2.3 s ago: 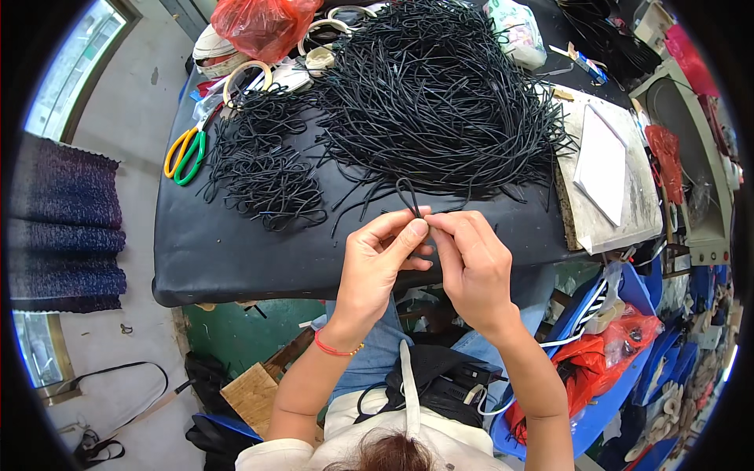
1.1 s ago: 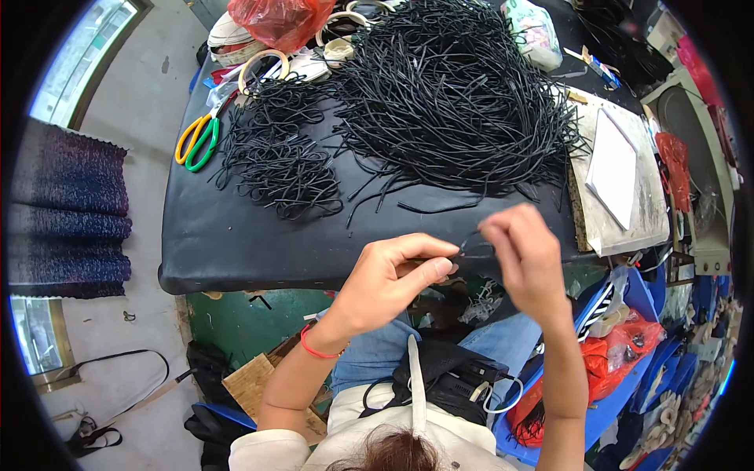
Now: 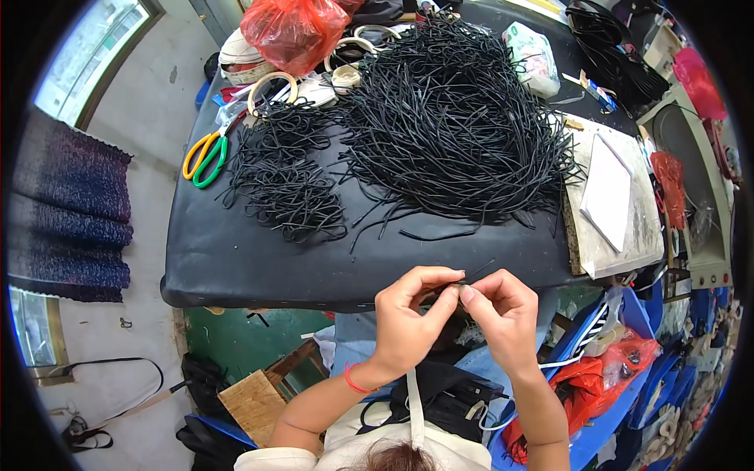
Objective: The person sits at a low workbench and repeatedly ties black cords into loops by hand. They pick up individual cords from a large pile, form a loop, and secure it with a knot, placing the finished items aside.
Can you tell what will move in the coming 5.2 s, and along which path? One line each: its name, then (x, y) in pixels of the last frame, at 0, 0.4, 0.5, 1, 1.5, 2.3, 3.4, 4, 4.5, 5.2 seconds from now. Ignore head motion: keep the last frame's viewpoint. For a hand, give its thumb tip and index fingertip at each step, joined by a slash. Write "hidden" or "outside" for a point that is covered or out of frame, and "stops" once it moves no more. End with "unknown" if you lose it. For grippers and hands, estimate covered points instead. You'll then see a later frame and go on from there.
black cord: (462, 284) (462, 295) (463, 300) (473, 300) (468, 300) (457, 274) (472, 293) (472, 307) (469, 276) (460, 280)
left hand: (453, 290)/(454, 273) (462, 305)/(452, 272) (462, 313)/(454, 277) (468, 311)/(469, 298) (464, 308)/(462, 304) (451, 286)/(458, 287) (470, 297)/(473, 300) (466, 302)/(472, 301) (449, 271)/(463, 265) (453, 287)/(454, 278)
right hand: (467, 290)/(469, 294) (469, 291)/(469, 278) (471, 296)/(468, 290) (490, 277)/(478, 282) (478, 285)/(478, 303) (488, 259)/(477, 272) (482, 275)/(468, 271) (489, 259)/(472, 285) (494, 276)/(477, 278) (465, 293)/(459, 283)

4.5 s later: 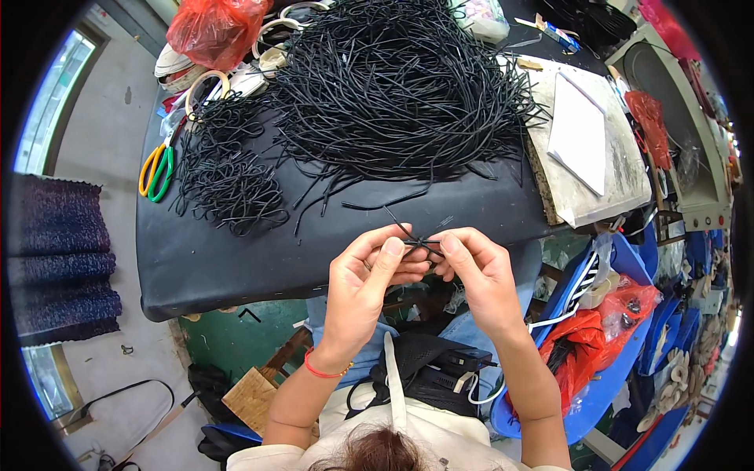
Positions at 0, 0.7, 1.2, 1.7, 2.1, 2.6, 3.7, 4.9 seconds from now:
black cord: (388, 205) (388, 205) (388, 202) (388, 205) (388, 235) (362, 223) (394, 245) (418, 271)
left hand: (393, 240)/(412, 231) (403, 257)/(404, 247) (307, 207)/(298, 176) (376, 257)/(385, 246) (379, 243)/(386, 228) (355, 228)/(370, 227) (385, 254)/(392, 238) (409, 284)/(397, 240)
right hand: (448, 239)/(432, 243) (417, 262)/(410, 252) (410, 208)/(410, 198) (421, 219)/(423, 206) (401, 248)/(395, 234) (416, 249)/(408, 230) (407, 282)/(391, 264) (417, 240)/(416, 247)

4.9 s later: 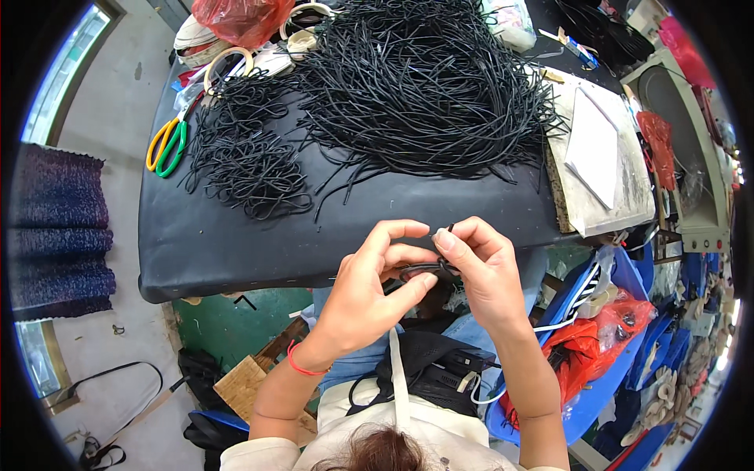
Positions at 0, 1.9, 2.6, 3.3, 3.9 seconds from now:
black cord: (442, 266) (453, 259) (468, 238) (447, 241) (437, 236)
left hand: (433, 278)/(423, 234) (449, 268)/(451, 258) (464, 247)/(457, 241) (438, 246)/(441, 234) (424, 239)/(427, 236)
right hand: (444, 236)/(442, 242) (464, 241)/(455, 243) (474, 228)/(484, 250) (464, 244)/(450, 243) (444, 251)/(439, 239)

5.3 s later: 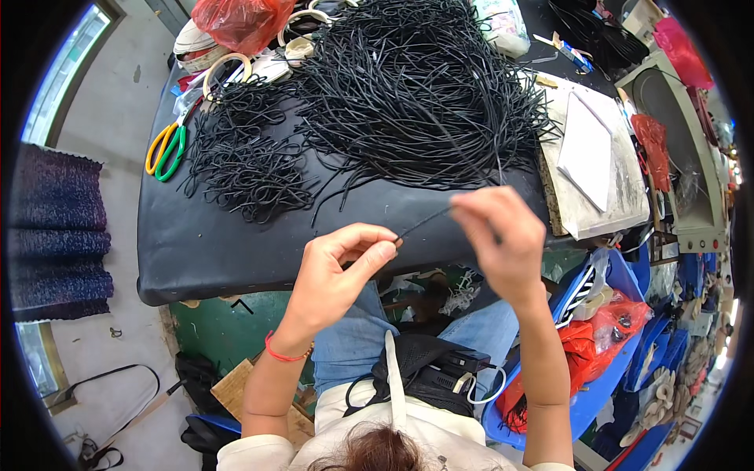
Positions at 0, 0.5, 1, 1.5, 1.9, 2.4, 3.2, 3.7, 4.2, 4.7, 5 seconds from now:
black cord: (434, 215) (394, 208) (396, 213) (422, 259) (410, 232) (424, 230) (423, 267) (440, 264) (435, 263) (426, 259) (440, 261)
left hand: (392, 246)/(397, 240) (388, 213)/(397, 208) (387, 212)/(398, 210) (411, 257)/(419, 248) (405, 238)/(411, 219) (415, 240)/(415, 228) (414, 274)/(412, 230) (430, 277)/(419, 234) (428, 268)/(426, 267) (412, 254)/(426, 263) (437, 271)/(441, 258)
right hand: (457, 217)/(458, 206) (412, 225)/(406, 203) (418, 227)/(411, 212) (440, 236)/(434, 223) (429, 265)/(416, 247) (427, 240)/(434, 243) (426, 243)/(425, 243) (445, 226)/(442, 237) (436, 248)/(451, 254) (433, 252)/(454, 258) (441, 243)/(450, 255)

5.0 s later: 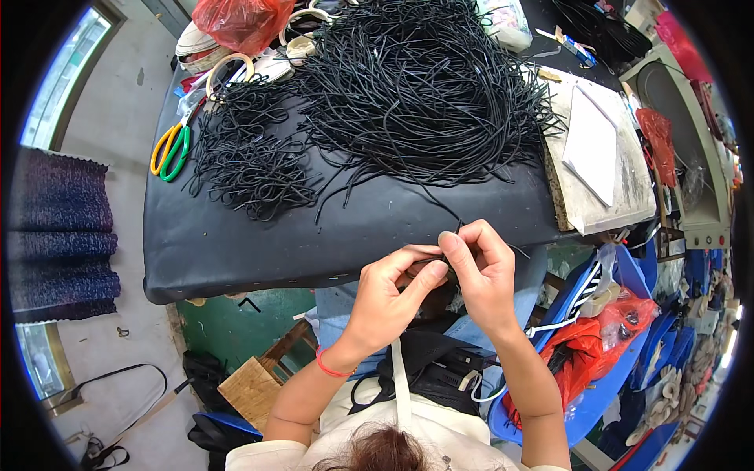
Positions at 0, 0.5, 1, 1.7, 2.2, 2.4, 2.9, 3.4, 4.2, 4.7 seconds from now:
black cord: (443, 257) (444, 258) (453, 262) (443, 246) (440, 240) (449, 251) (453, 234) (452, 248) (432, 241) hidden
black cord: (458, 219) (458, 219) (458, 219) (458, 219) (458, 219) (458, 219) (458, 219) (458, 219) (458, 219) (422, 192)
left hand: (439, 267)/(444, 254) (439, 271)/(441, 267) (442, 275)/(440, 265) (439, 252)/(441, 251) (438, 248)/(441, 250) (445, 261)/(448, 255) (448, 239)/(446, 216) (447, 253)/(460, 252) (414, 244)/(421, 232) (377, 195)/(392, 163)
right hand: (443, 239)/(452, 251) (451, 234)/(456, 256) (455, 230)/(460, 256) (451, 258)/(445, 250) (457, 240)/(447, 244) (458, 235)/(458, 253) (471, 221)/(460, 235) (464, 226)/(447, 234) (453, 234)/(445, 234) (428, 205)/(431, 192)

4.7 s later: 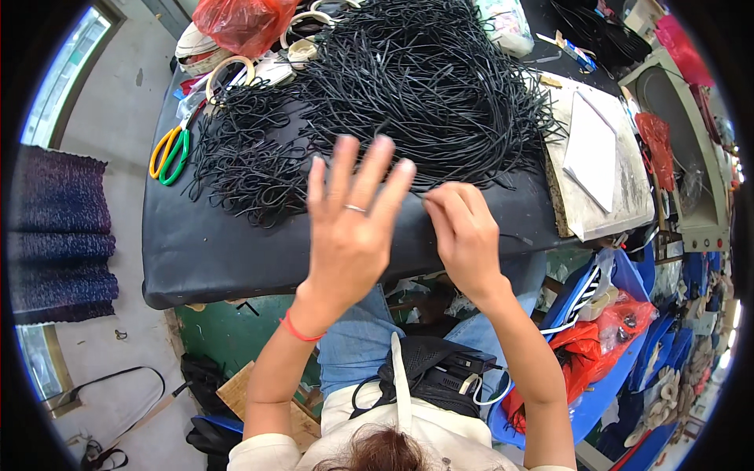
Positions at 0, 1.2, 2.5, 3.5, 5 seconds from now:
black cord: (429, 200) (428, 225) (436, 250) (444, 257) (466, 256)
left hand: (382, 201)/(398, 170) (425, 234)/(432, 231) (431, 257)/(441, 240) (436, 271)/(425, 233) (446, 270)/(442, 254)
right hand: (432, 212)/(436, 199) (444, 242)/(444, 228) (453, 269)/(449, 257) (447, 256)/(458, 233) (460, 247)/(469, 252)

